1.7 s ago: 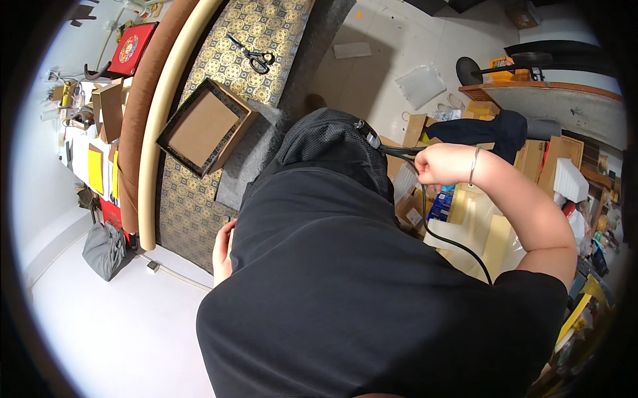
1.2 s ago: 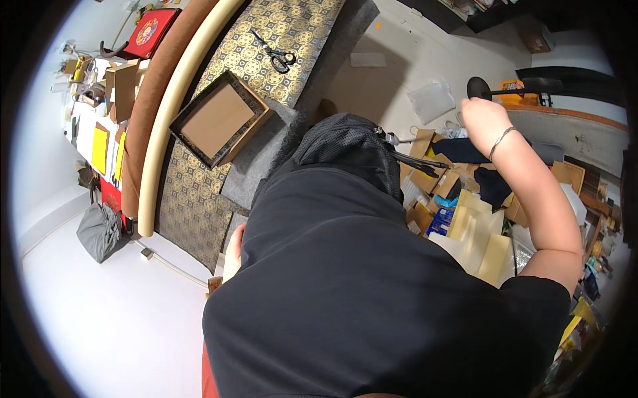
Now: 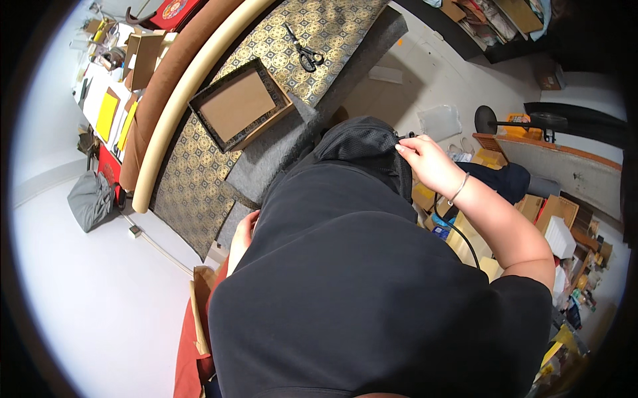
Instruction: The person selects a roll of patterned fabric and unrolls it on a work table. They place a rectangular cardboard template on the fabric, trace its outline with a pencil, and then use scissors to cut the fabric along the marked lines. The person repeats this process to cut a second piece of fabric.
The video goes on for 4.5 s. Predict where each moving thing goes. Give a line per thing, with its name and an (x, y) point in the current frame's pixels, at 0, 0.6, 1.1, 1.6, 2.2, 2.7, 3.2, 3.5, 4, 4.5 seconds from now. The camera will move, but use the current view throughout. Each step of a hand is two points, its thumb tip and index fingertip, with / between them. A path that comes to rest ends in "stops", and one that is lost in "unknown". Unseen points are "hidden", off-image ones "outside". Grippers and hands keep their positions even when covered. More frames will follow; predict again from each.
cardboard box lid with patterned fabric trim: (237, 104) (237, 104) (237, 104) (237, 104) (239, 104) (213, 96) (229, 115) (228, 101) (250, 106) (255, 103)
plain brown cardboard box base: (265, 123) (265, 123) (265, 123) (265, 123) (265, 123) (265, 123) (265, 123) (270, 124) (276, 124) (283, 125)
left hand: (263, 223)/(256, 211) (260, 223)/(256, 211) (254, 227)/(252, 217) (274, 214)/(275, 205) (215, 132)/(199, 139) (193, 142)/(188, 142) (205, 172)/(230, 165) (193, 149)/(215, 167) (222, 132)/(220, 132) (235, 129)/(225, 128)
right hand: (399, 149)/(400, 146) (419, 139)/(435, 132) (363, 156)/(355, 133) (425, 170)/(416, 156) (272, 80)/(281, 68) (251, 47)/(248, 49) (270, 57)/(264, 65) (266, 67)/(282, 68) (282, 88)/(300, 91) (289, 89)/(308, 87)

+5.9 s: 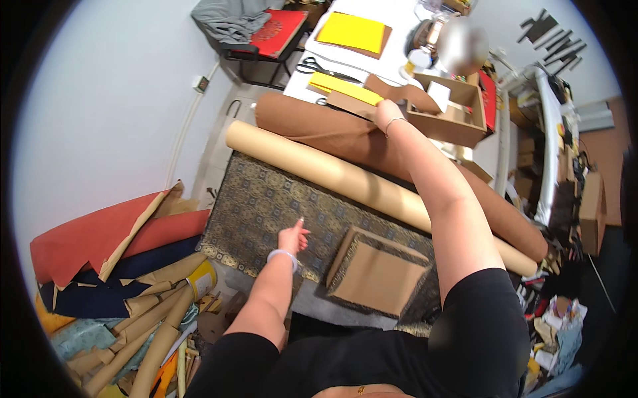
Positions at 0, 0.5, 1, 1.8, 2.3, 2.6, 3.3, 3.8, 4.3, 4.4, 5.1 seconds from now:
cardboard box lid with patterned fabric trim: (379, 278) (379, 278) (379, 278) (379, 270) (379, 269) (378, 268) (376, 264) (372, 275) (387, 296) (386, 295) (383, 288)
light wooden pencil: hidden hidden (407, 135) (410, 277) (407, 273) (407, 273) (427, 269) (420, 276) hidden hidden hidden
left hand: (301, 218)/(307, 233) (304, 220)/(310, 235) (305, 213)/(311, 228) (365, 299)/(364, 274) (364, 300)/(367, 276) (365, 300)/(367, 276) (348, 263)/(333, 243) (349, 283)/(331, 257) (375, 331)/(376, 327) (375, 330)/(374, 329) (388, 260)/(382, 251)
right hand: (379, 111)/(376, 113) (383, 105)/(387, 102) (414, 141)/(415, 138) (412, 273)/(411, 272) (402, 271)/(399, 264) (401, 271)/(399, 263) (424, 266)/(431, 263) (412, 271)/(420, 269) (380, 269)/(393, 251) (376, 262)/(386, 248) (399, 318)/(390, 315)

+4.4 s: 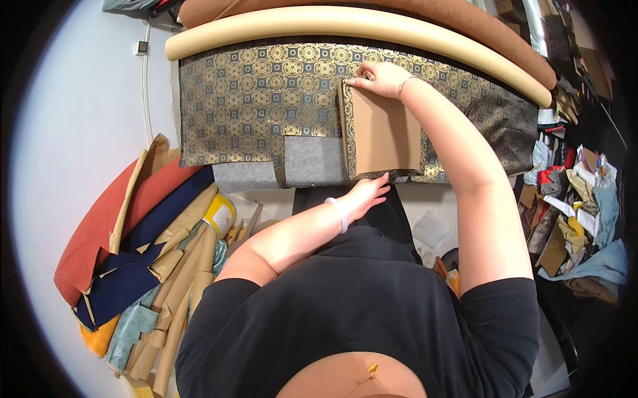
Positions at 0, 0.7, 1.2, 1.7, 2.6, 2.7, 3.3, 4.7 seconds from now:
cardboard box lid with patterned fabric trim: (384, 129) (377, 124) (370, 128) (370, 131) (379, 105) (378, 106) (384, 84) (372, 83)
plain brown cardboard box base: hidden hidden hidden (365, 187) (373, 148) stops
light wooden pencil: hidden hidden hidden hidden hidden hidden (448, 123) (387, 84)
left hand: (387, 174)/(389, 178) (364, 81)/(358, 80) (330, 126)/(320, 113) (334, 154)/(313, 126) (346, 103)/(326, 98) (346, 103)/(326, 97) (348, 62)/(343, 59) (350, 53)/(354, 48)
right hand: (348, 83)/(359, 73) (411, 155)/(401, 158) (411, 146)/(417, 144) (414, 148)/(424, 144) (431, 105)/(432, 112) (432, 105)/(434, 111) (444, 121)/(446, 107) (384, 91)/(384, 79)

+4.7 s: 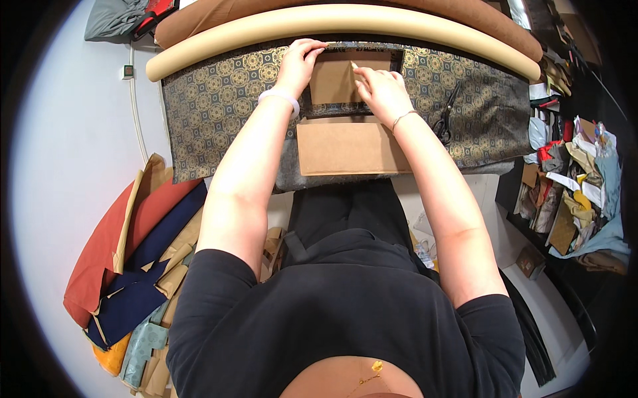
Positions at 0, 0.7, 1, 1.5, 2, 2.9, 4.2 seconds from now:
cardboard box lid with patterned fabric trim: (349, 78) (348, 77) (348, 77) (356, 83) (365, 58) stops
plain brown cardboard box base: (351, 147) (351, 147) (351, 147) (354, 145) (353, 109) stops
light wooden pencil: (361, 76) (359, 71) (359, 77) (387, 155) (403, 81) (371, 128) (374, 137)
left hand: (320, 51)/(323, 45) (319, 51)/(323, 47) (320, 51)/(323, 47) (331, 74)/(327, 58) (348, 84)/(325, 50) stops
right hand: (358, 83)/(358, 71) (359, 83)/(358, 72) (359, 84)/(357, 76) (377, 173)/(373, 157) (377, 112)/(386, 91) (383, 149)/(373, 133) (389, 153)/(379, 140)

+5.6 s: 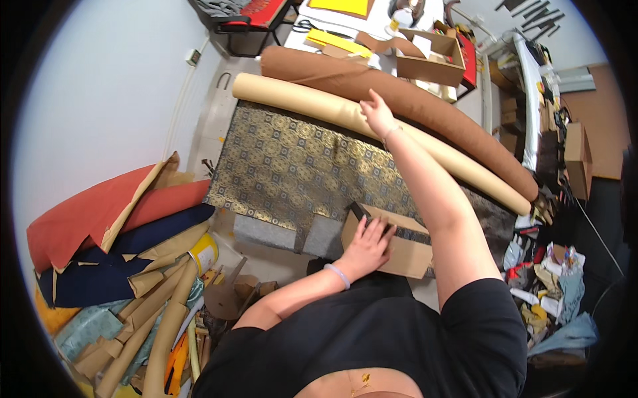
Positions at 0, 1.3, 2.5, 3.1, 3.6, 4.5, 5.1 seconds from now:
cardboard box lid with patterned fabric trim: (395, 225) (384, 223) (377, 236) (375, 229) (378, 229) (383, 228) (393, 237)
plain brown cardboard box base: (399, 254) (372, 249) (368, 263) (361, 256) (368, 255) (377, 253) (383, 262)
left hand: (392, 251)/(396, 229) (358, 216)/(350, 204) (352, 226)/(342, 216) (348, 221)/(343, 210) (356, 231)/(359, 221) (363, 226)/(348, 213) (371, 232)/(361, 216)
right hand: (368, 104)/(378, 91) (425, 232)/(424, 231) (414, 250)/(417, 247) (413, 248)/(416, 239) (412, 246)/(417, 236) (418, 236)/(418, 230) (431, 247)/(429, 239)

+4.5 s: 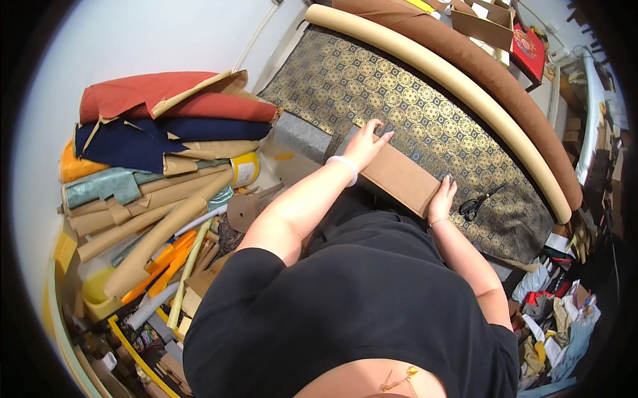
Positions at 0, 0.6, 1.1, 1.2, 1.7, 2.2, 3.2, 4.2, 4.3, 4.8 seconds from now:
cardboard box lid with patterned fabric trim: (413, 156) (420, 163) (419, 165) (417, 164) (408, 164) (420, 169) (404, 171) (399, 172) stops
plain brown cardboard box base: (401, 179) (403, 184) (403, 185) (400, 185) (392, 184) (393, 185) (388, 202) (386, 199) (386, 201) (384, 195)
black scissors: (478, 203) (478, 203) (478, 203) (478, 203) (478, 203) (482, 204) (478, 118) (465, 101) (472, 108) (477, 128)
left hand: (390, 136)/(379, 125) (398, 148)/(393, 136) (369, 127)/(371, 115) (360, 113)/(361, 102) (412, 118)/(416, 109) (420, 190)/(437, 162) (384, 211)/(424, 179) (381, 209)/(422, 183) (379, 210)/(420, 182) (379, 210)/(416, 175)
right hand: (447, 178)/(449, 176) (458, 192)/(458, 187) (459, 195)/(461, 199) (457, 194)/(459, 200) (463, 218)/(465, 224) (461, 208)/(475, 217) (483, 139)/(483, 126) (483, 113)/(478, 87) (489, 120)/(485, 94) (493, 147)/(489, 125)

